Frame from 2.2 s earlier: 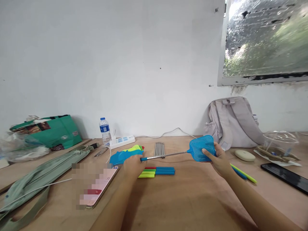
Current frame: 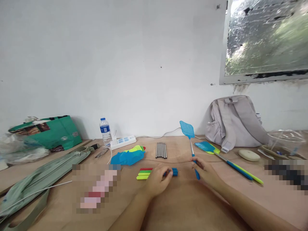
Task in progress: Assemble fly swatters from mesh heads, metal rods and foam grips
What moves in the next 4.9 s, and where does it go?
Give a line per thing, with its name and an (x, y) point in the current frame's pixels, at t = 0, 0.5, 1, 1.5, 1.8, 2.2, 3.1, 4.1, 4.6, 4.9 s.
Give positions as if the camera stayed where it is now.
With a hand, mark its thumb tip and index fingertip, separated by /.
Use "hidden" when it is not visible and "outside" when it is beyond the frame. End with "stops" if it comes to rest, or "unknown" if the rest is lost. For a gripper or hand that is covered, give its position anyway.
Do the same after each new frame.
blue fly swatter: (192, 146) (218, 151) (222, 155) (224, 156) stops
blue mesh swatter head: (132, 157) (132, 157) (132, 157) (132, 157) (132, 156) (132, 156) (133, 156) (134, 156) (141, 147) (148, 157)
telescopic metal rod: (166, 150) (166, 150) (166, 150) (166, 150) (166, 150) (167, 151) (170, 153) (192, 166) (195, 163) (196, 162)
left hand: (171, 172)/(173, 175) (153, 161)/(155, 163) (152, 161)/(154, 163) (144, 160)/(147, 159) (133, 161)/(137, 154) (134, 161)/(136, 153) (136, 163)/(135, 154) (132, 161)/(138, 158) (137, 152)/(135, 151) (140, 150)/(139, 148)
right hand: (192, 163)/(189, 162) (231, 160)/(224, 153) (236, 158)/(231, 157) (183, 166)/(176, 163) (174, 160)/(166, 158) (174, 161)/(167, 159) (175, 160)/(171, 162) (192, 174)/(190, 174) (198, 169)/(196, 169) (204, 164)/(199, 164)

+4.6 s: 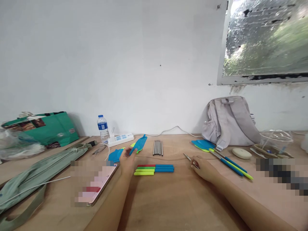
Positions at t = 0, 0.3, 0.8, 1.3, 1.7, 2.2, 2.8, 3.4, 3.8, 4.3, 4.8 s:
blue mesh swatter head: (139, 144) (145, 154) (156, 162) (157, 163) (160, 166) (162, 168) (162, 154) (193, 126) (213, 143) (213, 150) (221, 154)
telescopic metal rod: (191, 160) (191, 159) (182, 159) (182, 161) (184, 164) (187, 167) (186, 161) (197, 157) (189, 160) (187, 163) (188, 165)
left hand: (135, 149)/(133, 148) (137, 147)/(137, 145) (150, 151)/(150, 149) (153, 152)/(152, 152) (160, 159)/(158, 152) (166, 168)/(162, 159) (152, 153)/(152, 160) (159, 173)/(162, 171) (158, 173)/(162, 172) (160, 172)/(163, 171) (164, 173)/(167, 171)
right hand: (194, 166)/(192, 166) (199, 161)/(195, 161) (189, 162)/(188, 162) (190, 165)/(187, 164) (189, 167)/(188, 165) (188, 170)/(186, 171) (188, 163)/(184, 161) (195, 152)/(194, 149) (191, 157)/(193, 157) (189, 161)/(192, 161) (193, 158)/(193, 161)

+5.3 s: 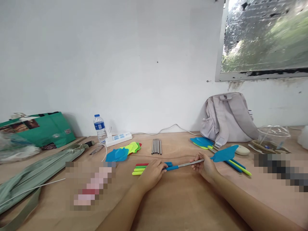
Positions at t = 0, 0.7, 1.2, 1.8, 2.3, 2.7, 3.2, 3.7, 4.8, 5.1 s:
blue mesh swatter head: (225, 154) (224, 158) (225, 170) (213, 159) (178, 125) (158, 125) (166, 125) (158, 128) (161, 133) (165, 131)
telescopic metal rod: (191, 164) (192, 166) (184, 166) (179, 165) (168, 153) (164, 154) (169, 155) (167, 159) stops
blue foam grip: (169, 169) (174, 172) hidden hidden (163, 172) (171, 179) (173, 176) (172, 179) (172, 178) (171, 176)
left hand: (166, 171)/(168, 169) (176, 175)/(176, 171) (172, 167)/(174, 163) (172, 169)/(173, 166) (168, 160)/(170, 168) (166, 159)/(170, 162) (163, 152)/(163, 142) (162, 133)/(163, 137) (162, 139)/(166, 147) (167, 137)/(170, 148)
right hand: (198, 153)/(197, 160) (191, 162)/(193, 168) (184, 163)/(186, 170) (178, 162)/(186, 171) (178, 167)/(186, 172) (170, 185)/(171, 177) (170, 178)/(173, 177) (170, 178)/(173, 182) (167, 176)/(171, 186) (167, 175)/(171, 184)

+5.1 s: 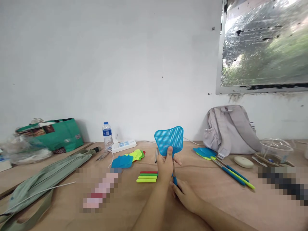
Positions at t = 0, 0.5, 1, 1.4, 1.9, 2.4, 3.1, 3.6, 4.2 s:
blue mesh swatter head: (169, 141) (169, 141) (153, 145) (157, 160) (154, 162) (131, 157) (124, 157) (108, 158) (89, 163)
telescopic metal rod: (173, 168) (174, 167) (168, 169) (179, 173) (175, 173) (167, 165) (160, 170) (153, 166) (153, 166)
blue foam grip: (175, 184) (176, 185) (176, 183) (184, 181) (194, 178) (204, 176) (202, 176) (201, 175) hidden
left hand: (172, 146)/(174, 156) (172, 147)/(176, 158) (160, 152)/(161, 153) (166, 167)/(164, 165) (171, 167)/(169, 168) (147, 155)/(145, 155) (147, 158)/(151, 168) (128, 155)/(131, 164) (112, 157)/(115, 165)
right hand: (171, 184)/(175, 193) (171, 182)/(175, 193) (173, 184)/(171, 184) (181, 178)/(176, 173) (177, 175)/(172, 173) (180, 170)/(179, 172) (176, 180)/(172, 176) (184, 176)/(181, 176) (197, 170)/(195, 173)

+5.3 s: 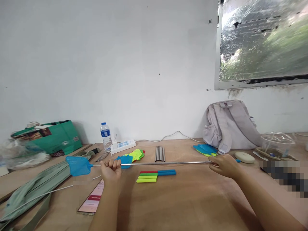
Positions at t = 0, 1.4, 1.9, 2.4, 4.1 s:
blue mesh swatter head: (79, 166) (98, 164) (95, 167) (106, 164) (205, 149)
telescopic metal rod: (156, 164) (176, 161) (177, 165) (175, 164) (220, 158)
blue foam grip: (230, 161) (247, 159) (249, 163) (238, 165) (234, 168)
left hand: (103, 160)/(107, 167) (99, 163)/(98, 159) (98, 164)/(98, 161) (108, 164)/(105, 159) (153, 167)/(158, 163)
right hand: (212, 163)/(215, 167) (239, 162)/(243, 161) (238, 162)/(245, 166) (230, 167)/(235, 171) (242, 167)/(233, 165)

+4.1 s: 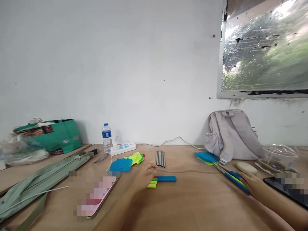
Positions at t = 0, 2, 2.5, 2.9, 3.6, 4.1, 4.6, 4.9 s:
blue mesh swatter head: (122, 164) (133, 161) (145, 161) (153, 167) (153, 168) (155, 170) (155, 169) (152, 166)
telescopic metal rod: (165, 159) (195, 157) (184, 170) (182, 171) (180, 173) (184, 181) (180, 181) (176, 180)
left hand: (154, 172)/(158, 168) (135, 164)/(140, 160) (138, 159)/(139, 160) (145, 161)/(145, 161) (147, 162)/(146, 163) (155, 171)/(147, 158) (155, 172)/(148, 157) (153, 166)/(144, 154)
right hand: (244, 178)/(235, 175) (200, 167)/(200, 174) (196, 178)/(193, 179) (193, 179)/(192, 182) (192, 181)/(191, 185) (193, 186)/(192, 190) (189, 186)/(192, 194) (184, 183)/(187, 191)

